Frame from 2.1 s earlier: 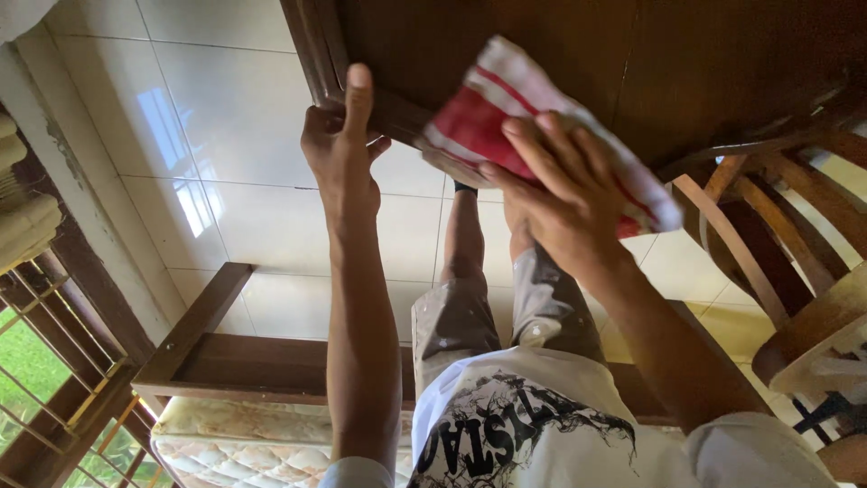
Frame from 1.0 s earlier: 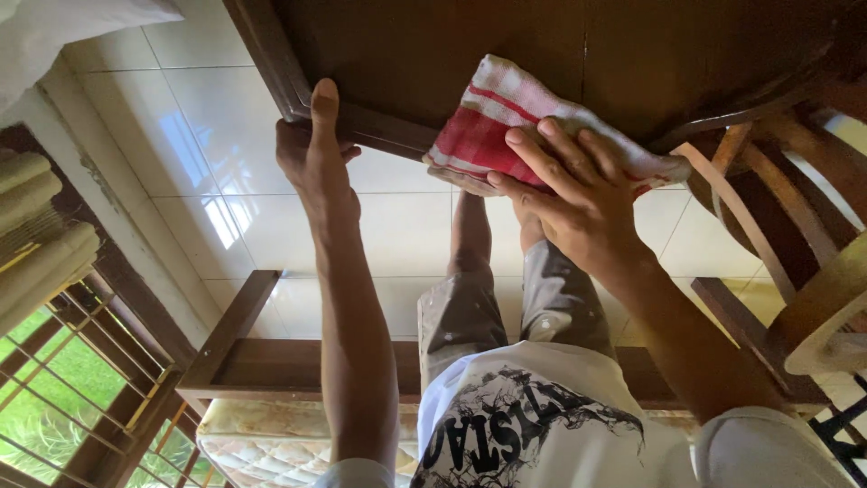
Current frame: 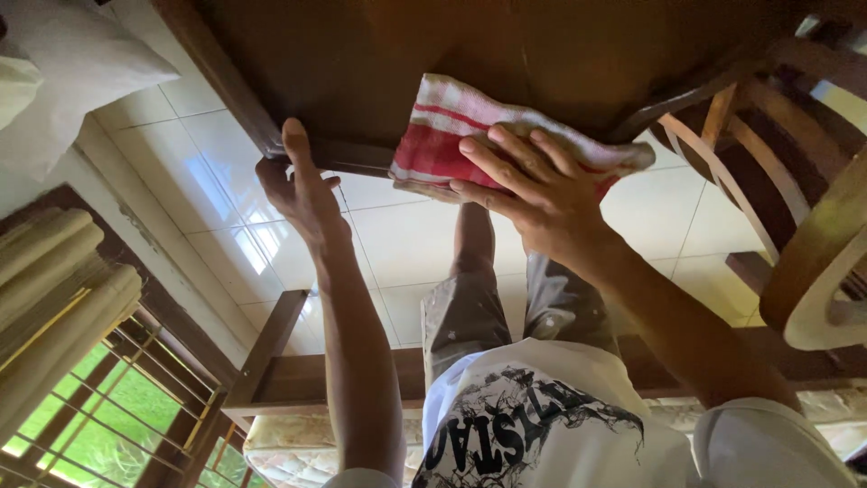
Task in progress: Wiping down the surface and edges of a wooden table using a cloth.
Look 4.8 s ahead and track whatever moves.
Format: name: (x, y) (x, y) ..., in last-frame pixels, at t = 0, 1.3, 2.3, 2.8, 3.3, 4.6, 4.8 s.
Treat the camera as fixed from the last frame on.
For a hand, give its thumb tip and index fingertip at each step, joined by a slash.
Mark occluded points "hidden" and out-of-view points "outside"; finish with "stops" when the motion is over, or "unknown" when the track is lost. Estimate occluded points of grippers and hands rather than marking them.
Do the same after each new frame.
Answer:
red and white striped cloth: (494, 142) (546, 245) (649, 140) (734, 69) (662, 138) (776, 85) (764, 68)
left hand: (290, 128)/(297, 152) (292, 101)/(297, 129) (598, 104)/(585, 115) (610, 90)/(583, 102) (604, 94)/(585, 113) (617, 87)/(595, 104) outside/(536, 28)
right hand: (500, 181)/(452, 175) (569, 200)/(566, 201) (597, 186)/(647, 149) (708, 99)/(741, 53) (632, 175)/(658, 140) (792, 74)/(835, 36) (765, 76)/(794, 43)

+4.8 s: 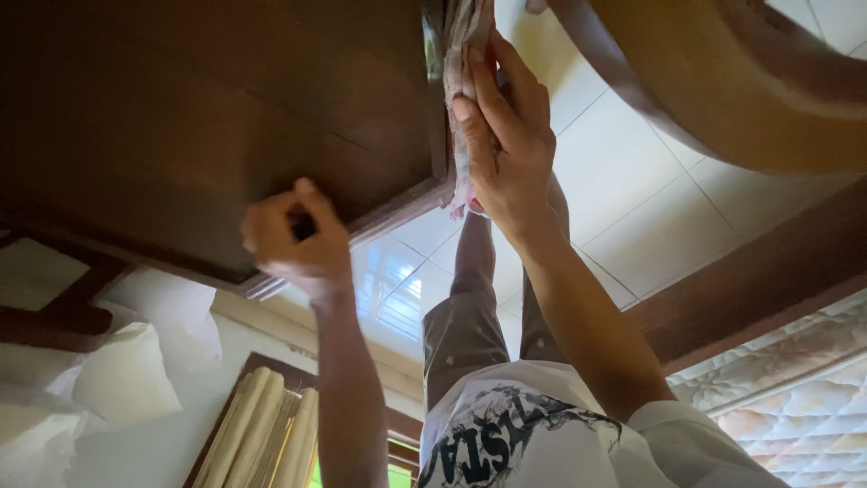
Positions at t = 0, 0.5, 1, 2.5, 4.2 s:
red and white striped cloth: (462, 95) (473, 153) (461, 58) outside outside
left hand: (297, 185)/(306, 205) (260, 220)/(240, 222) (253, 226)/(220, 223) (269, 249)/(229, 243) (285, 260)/(238, 251)
right hand: (466, 101)/(470, 58) (469, 23)/outside (470, 6)/outside outside outside

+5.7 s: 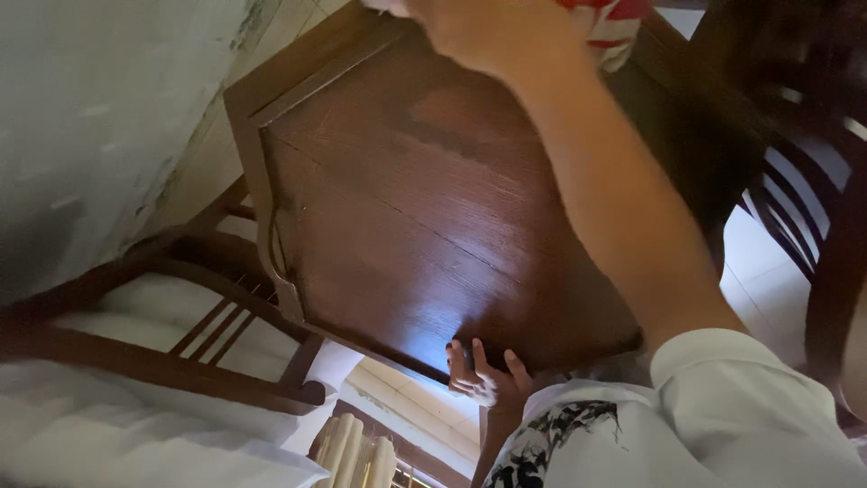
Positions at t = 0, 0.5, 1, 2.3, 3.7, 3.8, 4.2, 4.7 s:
red and white striped cloth: (589, 24) (484, 50) (467, 99) (576, 380) (774, 427) (792, 428) (863, 458) outside
left hand: (505, 352)/(475, 342) (508, 347)/(478, 336) (505, 348)/(475, 336) (498, 318)/(474, 307) (562, 391)/(552, 385) (566, 388)/(560, 391) (611, 354)/(604, 356) (824, 324)/(791, 312)
right hand: (446, 17)/(415, 6) (384, 57)/(357, 63) (361, 129)/(351, 143) (587, 350)/(580, 346) (812, 410)/(787, 404) (829, 409)/(805, 404) outside outside

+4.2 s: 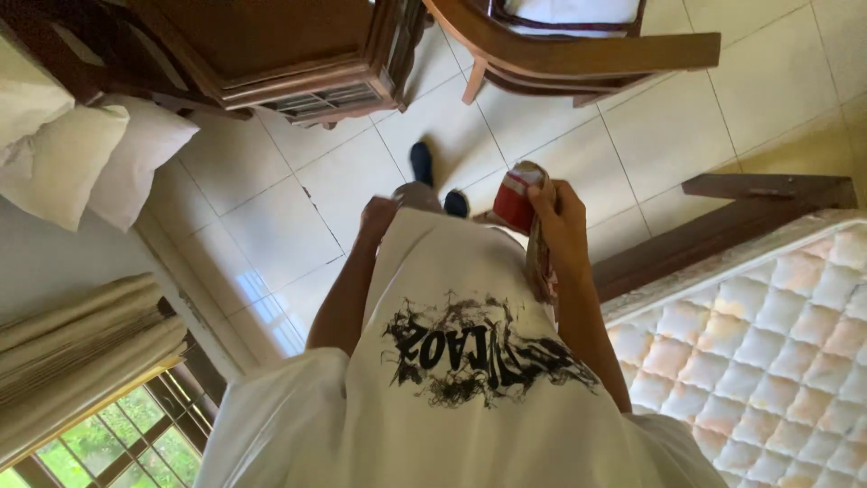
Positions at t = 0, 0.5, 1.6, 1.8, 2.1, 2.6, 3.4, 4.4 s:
red and white striped cloth: (520, 207) (686, 184) outside outside outside outside outside outside
wooden armchair with curved back: (555, 34) (555, 34) (555, 34) (555, 34) outside outside outside outside
left hand: (393, 207)/(388, 211) (549, 142)/(534, 145) (690, 41)/(657, 82) (631, 41)/(608, 69) (588, 36)/(565, 68) (567, 47)/(553, 73) (541, 24)/(532, 52) (481, 58)/(512, 53)
right hand: (531, 181)/(533, 187) (713, 185)/(705, 189) outside outside outside outside outside outside

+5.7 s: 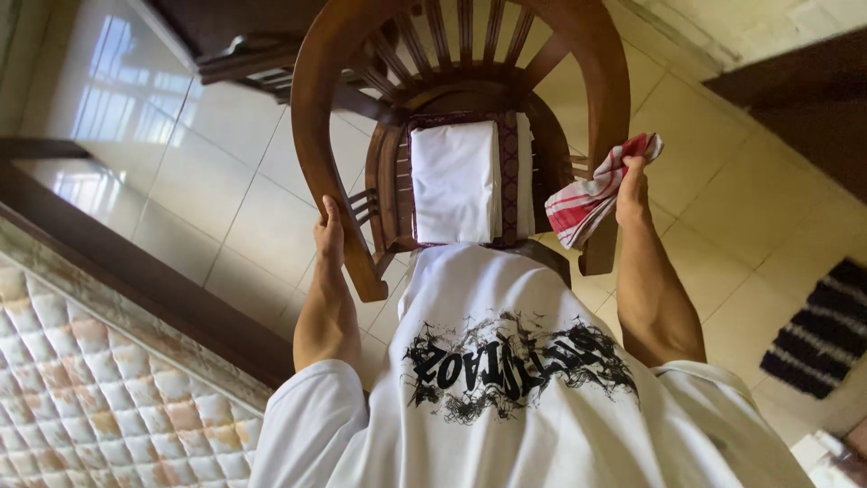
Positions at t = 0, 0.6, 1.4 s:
red and white striped cloth: (596, 194) (578, 239) (531, 316)
wooden armchair with curved back: (461, 146) (498, 172) (542, 226)
left hand: (332, 194)/(340, 209) (356, 165)/(348, 181) (455, 119)/(424, 121)
right hand: (616, 145)/(612, 156) (610, 215)/(604, 206) (564, 320)/(561, 313)

